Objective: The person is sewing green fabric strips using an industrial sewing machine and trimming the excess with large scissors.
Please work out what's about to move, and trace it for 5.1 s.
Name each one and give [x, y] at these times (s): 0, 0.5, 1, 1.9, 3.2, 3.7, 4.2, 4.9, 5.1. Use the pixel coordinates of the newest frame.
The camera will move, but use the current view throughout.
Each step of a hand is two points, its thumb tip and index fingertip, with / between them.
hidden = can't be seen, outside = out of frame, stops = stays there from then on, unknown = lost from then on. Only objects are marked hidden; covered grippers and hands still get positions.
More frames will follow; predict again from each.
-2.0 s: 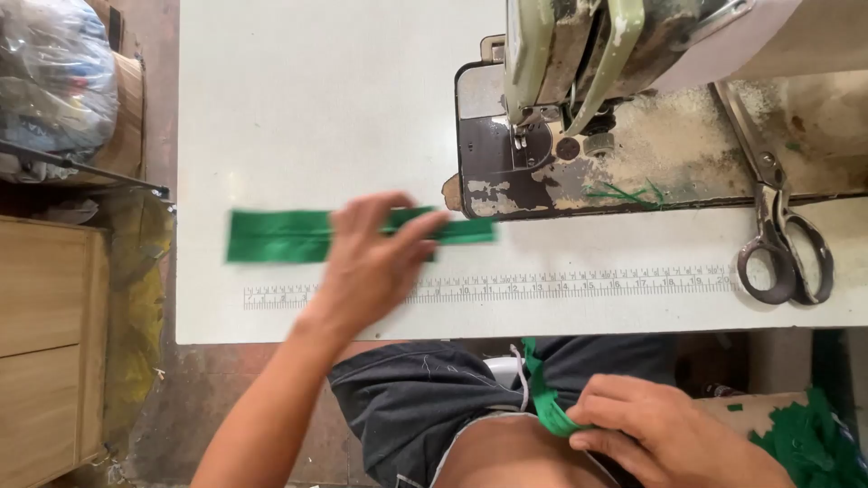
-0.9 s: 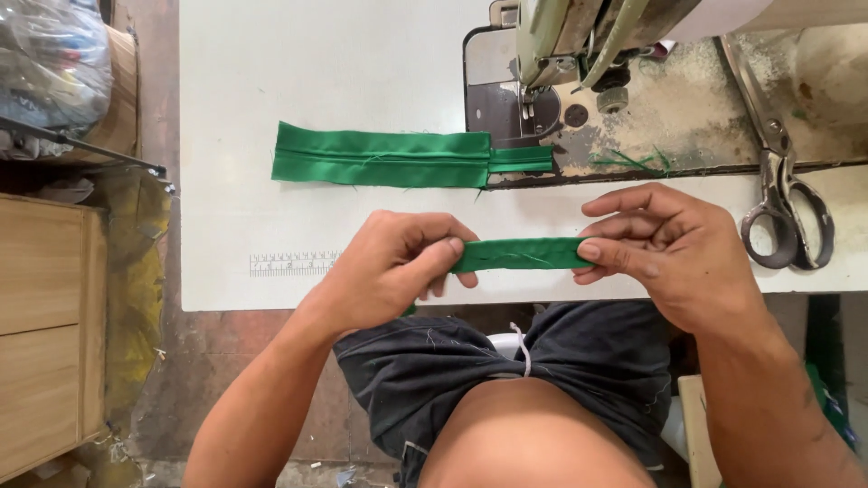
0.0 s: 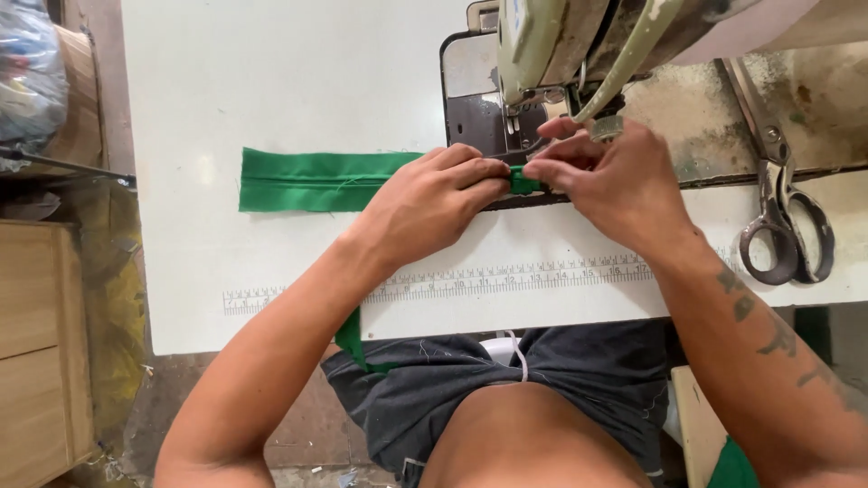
wide green fabric piece with narrow tab: [361, 182] [362, 174] [363, 175] [352, 170] [346, 144] [330, 152] [344, 142] stops
long narrow green fabric strip: [349, 332] [349, 317] [350, 321] [351, 308] [353, 279] [344, 287] [359, 273] stops
left hand: [494, 184]/[501, 190] [500, 185]/[504, 185] [500, 183]/[506, 183] [478, 183]/[503, 160] [479, 159]/[500, 135] [467, 159]/[493, 141] [484, 150]/[512, 128] [478, 158]/[507, 132] [476, 154]/[508, 128]
right hand: [529, 172]/[543, 149] [573, 182]/[546, 183] [571, 180]/[544, 175] [593, 167]/[523, 161] [576, 154]/[527, 134] [623, 116]/[527, 117] outside unknown

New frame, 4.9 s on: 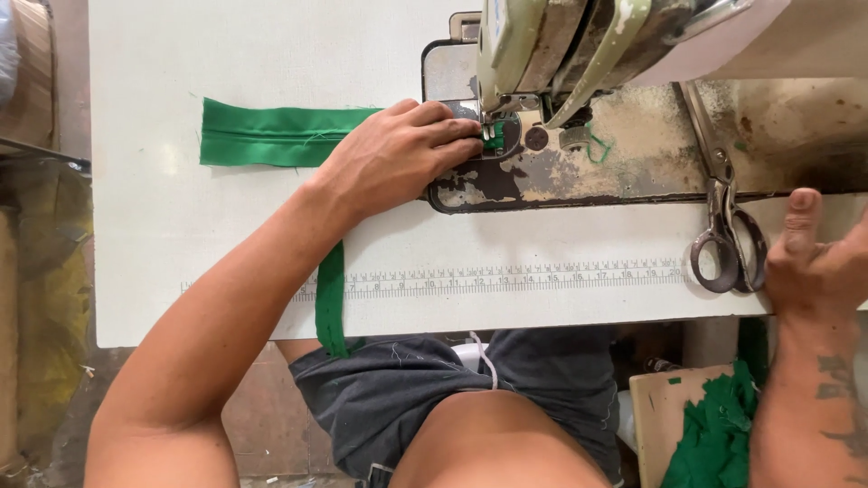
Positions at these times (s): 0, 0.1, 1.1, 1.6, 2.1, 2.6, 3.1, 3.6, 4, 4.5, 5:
wide green fabric piece with narrow tab: [323, 137] [321, 137] [350, 112] [281, 37] [305, 175] [312, 165] [287, 154] [291, 167] [294, 171] [296, 117] [455, 236]
long narrow green fabric strip: [331, 271] [331, 272] [364, 290] [373, 174] [257, 277] [272, 260] [252, 273] [255, 276] [254, 275] [294, 321] [391, 355]
large metal scissors: [719, 187] [719, 187] [719, 187] [706, 187] [695, 187] [640, 334] [474, 346] [546, 346] [555, 349] [728, 209] [716, 201]
left hand: [453, 163]/[482, 140] [452, 159]/[484, 137] [463, 96]/[471, 74] outside [395, 281]/[404, 262] [388, 274]/[391, 263] [358, 277]/[361, 273] [385, 301]/[384, 281] [381, 311]/[375, 302] [341, 210]/[369, 196] [495, 256]/[522, 231]

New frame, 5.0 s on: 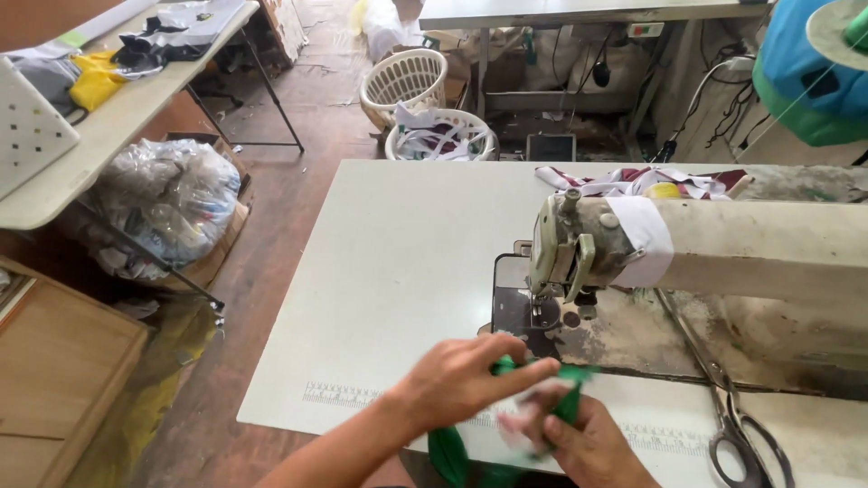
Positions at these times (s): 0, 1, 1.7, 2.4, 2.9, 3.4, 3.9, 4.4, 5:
wide green fabric piece with narrow tab: [505, 369] [407, 396] [395, 399] [390, 400] [492, 393] [459, 325] [446, 343] [407, 344] [407, 351]
long narrow green fabric strip: [449, 454] [718, 384] [677, 416] [562, 453] [497, 437] [428, 345] [401, 294] [398, 298] [398, 302]
left hand: [530, 379]/[548, 363] [532, 430]/[545, 392] [531, 426]/[537, 387] [510, 418]/[518, 412] [491, 411]/[506, 404] [433, 306]/[447, 293] [381, 280]/[424, 259] [514, 351]/[520, 335] [513, 355]/[520, 344]
right hand: [547, 424]/[534, 407] [586, 387]/[596, 377] [545, 380]/[564, 360] [562, 369]/[551, 310] [536, 424]/[541, 356] [530, 381]/[539, 341] [534, 378]/[540, 342] [564, 342]/[563, 322] [545, 350]/[539, 333]

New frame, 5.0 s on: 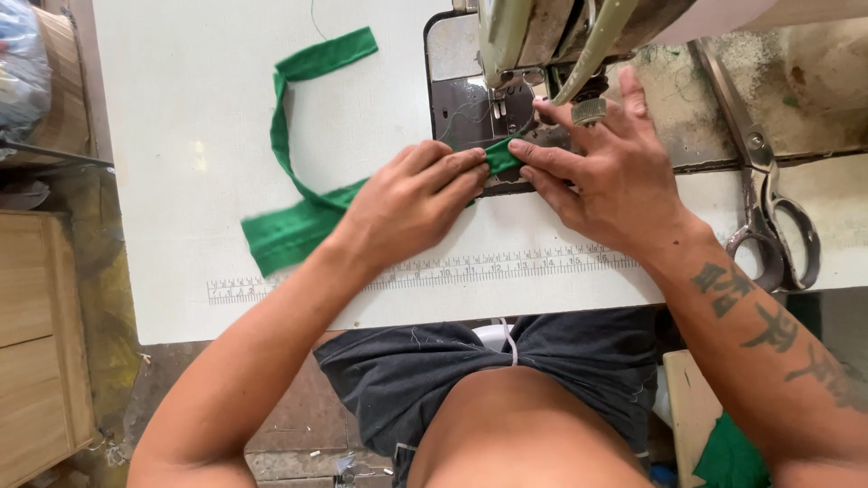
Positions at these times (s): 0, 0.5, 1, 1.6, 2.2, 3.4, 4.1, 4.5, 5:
wide green fabric piece with narrow tab: [323, 220] [325, 233] [330, 231] [328, 234] [326, 235] [325, 236] [392, 205] [478, 238] [492, 257]
long narrow green fabric strip: [282, 149] [275, 173] [270, 181] [269, 175] [268, 176] [269, 169] [278, 130] [284, 102] [284, 102]
large metal scissors: [759, 169] [754, 180] [737, 260] [587, 317] [591, 323] [602, 302] [731, 157] [739, 144] [739, 144]
right hand: [521, 170]/[511, 147] [746, 241]/[771, 173] [738, 359]/[757, 262] [644, 424]/[609, 321] [659, 437]/[619, 331] [613, 401]/[619, 309] [696, 229]/[699, 173] [509, 214]/[501, 161] [514, 232]/[490, 171]

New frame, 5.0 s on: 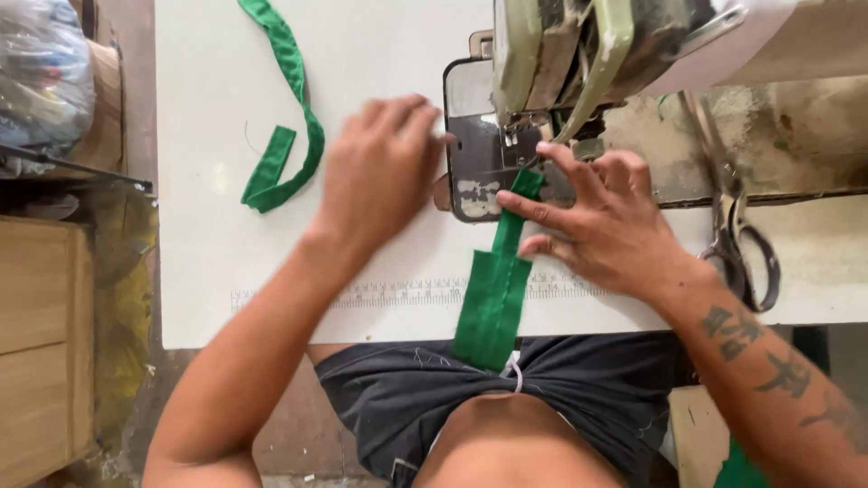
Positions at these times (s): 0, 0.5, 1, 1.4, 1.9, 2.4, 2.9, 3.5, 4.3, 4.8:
wide green fabric piece with narrow tab: [500, 278] [536, 272] [535, 272] [528, 272] [523, 278] [525, 272] [526, 260] stops
left hand: [435, 131]/[431, 123] [536, 287]/[521, 231] [531, 291]/[514, 224] [529, 283]/[512, 226] [525, 243]/[507, 194] [527, 235]/[501, 184] [520, 223]/[495, 165] [507, 174]/[500, 158] [505, 159]/[494, 164] [492, 156]/[491, 166]
right hand: [522, 254]/[501, 196] [534, 168]/[541, 149] [527, 174]/[524, 166] [522, 216]/[517, 201] [514, 223]/[523, 197] [520, 208]/[520, 191] [527, 168]/[533, 159] [527, 187]/[523, 161] [527, 171]/[527, 156] [527, 182]/[519, 163]

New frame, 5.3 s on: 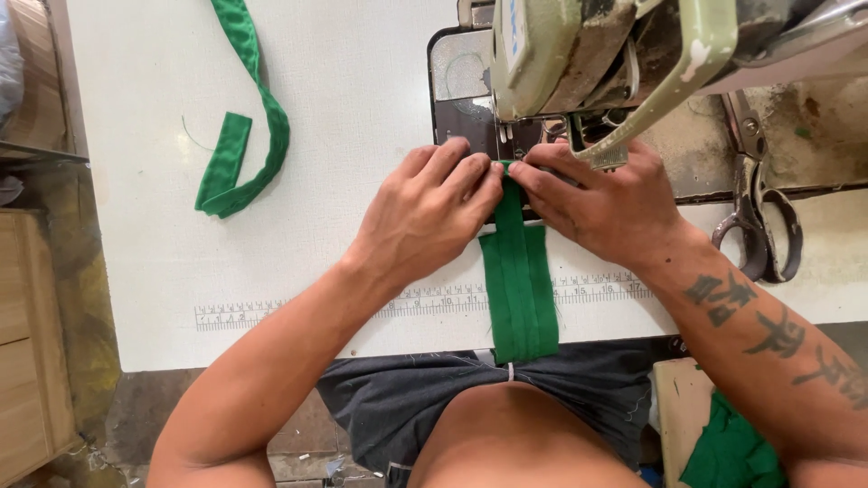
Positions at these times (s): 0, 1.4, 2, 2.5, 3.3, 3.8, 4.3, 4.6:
wide green fabric piece with narrow tab: [517, 264] [360, 159] stops
left hand: [485, 176]/[493, 168] [472, 209]/[493, 176] [492, 226]/[506, 174] [497, 235]/[501, 173] [492, 218]/[503, 175] [491, 220]/[504, 171] [495, 234]/[508, 176] [496, 234]/[506, 178]
right hand: [524, 184]/[514, 166] [530, 211]/[511, 176] [531, 215]/[517, 165] [526, 176]/[516, 161] [523, 180]/[517, 159] [567, 168]/[538, 145] [555, 196]/[551, 172] [592, 142]/[637, 139]

